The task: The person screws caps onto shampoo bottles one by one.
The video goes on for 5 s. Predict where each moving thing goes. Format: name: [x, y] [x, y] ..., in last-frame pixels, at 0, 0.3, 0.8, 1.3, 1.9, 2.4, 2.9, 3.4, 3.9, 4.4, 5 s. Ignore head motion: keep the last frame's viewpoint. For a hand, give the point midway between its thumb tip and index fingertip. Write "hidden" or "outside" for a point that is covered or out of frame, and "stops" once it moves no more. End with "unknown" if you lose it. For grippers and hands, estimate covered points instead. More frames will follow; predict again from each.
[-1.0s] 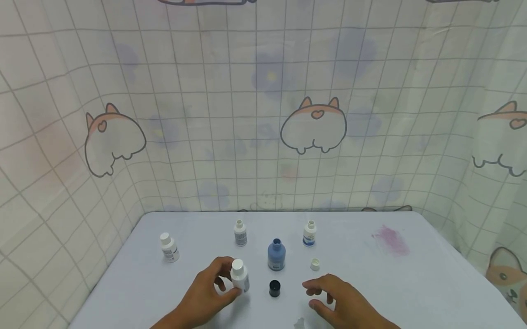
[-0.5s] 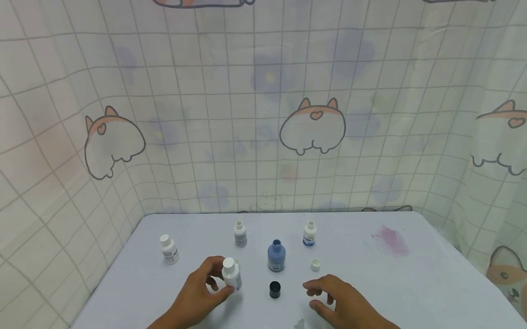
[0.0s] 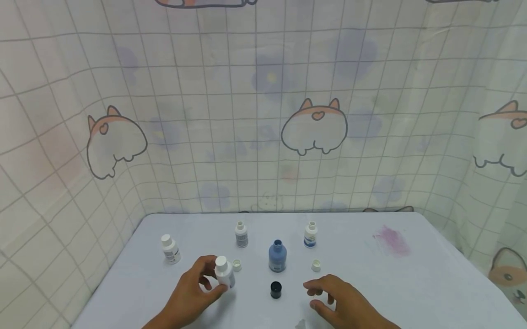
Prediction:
small white bottle with white cap: [225, 272] [219, 272] [210, 270] [202, 268] [194, 266] [188, 267] [181, 265] [176, 265] [171, 264] [168, 264] [164, 264]
left hand: [225, 270] [220, 269] [211, 267] [204, 266] [195, 264] [190, 264] [184, 263] [179, 262] [174, 261] [171, 260] [168, 260]

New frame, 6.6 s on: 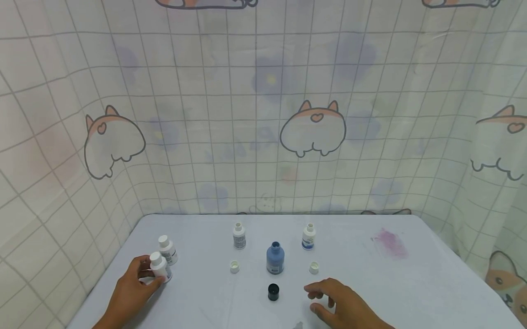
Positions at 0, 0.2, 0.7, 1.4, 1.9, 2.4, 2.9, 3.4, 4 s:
left hand: [162, 264] [162, 265] [162, 264] [159, 255] [155, 246] [161, 241] [173, 242] [192, 245] [214, 249]

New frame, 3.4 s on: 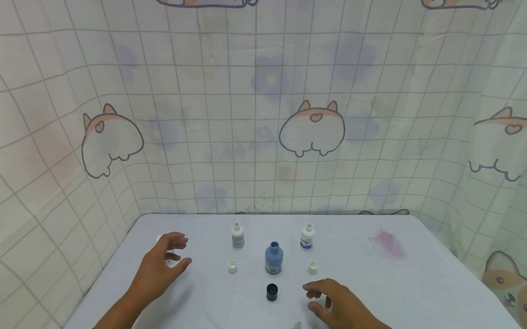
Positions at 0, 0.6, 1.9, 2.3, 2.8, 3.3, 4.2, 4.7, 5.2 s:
left hand: [191, 245] [212, 248] [238, 253] [247, 254] [256, 254] [261, 254] [264, 254] stops
right hand: [304, 292] [299, 291] [288, 289] [286, 288] [282, 287] [278, 287] [271, 285] [269, 286] [275, 283]

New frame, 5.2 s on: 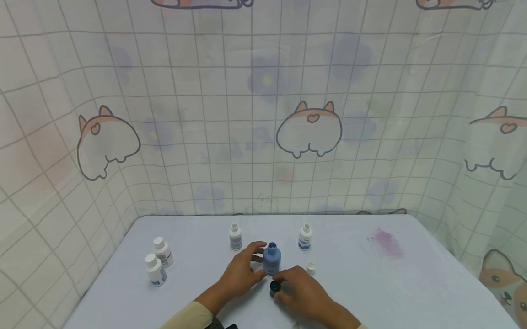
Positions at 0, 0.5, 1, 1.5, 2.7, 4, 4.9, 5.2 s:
black bottle cap: [275, 288] [281, 282] [286, 272] [289, 260] [285, 252] [283, 245] [277, 241] [274, 242]
right hand: [273, 284] [279, 278] [282, 269] [286, 257] [281, 249] [279, 244] [272, 237] [270, 239]

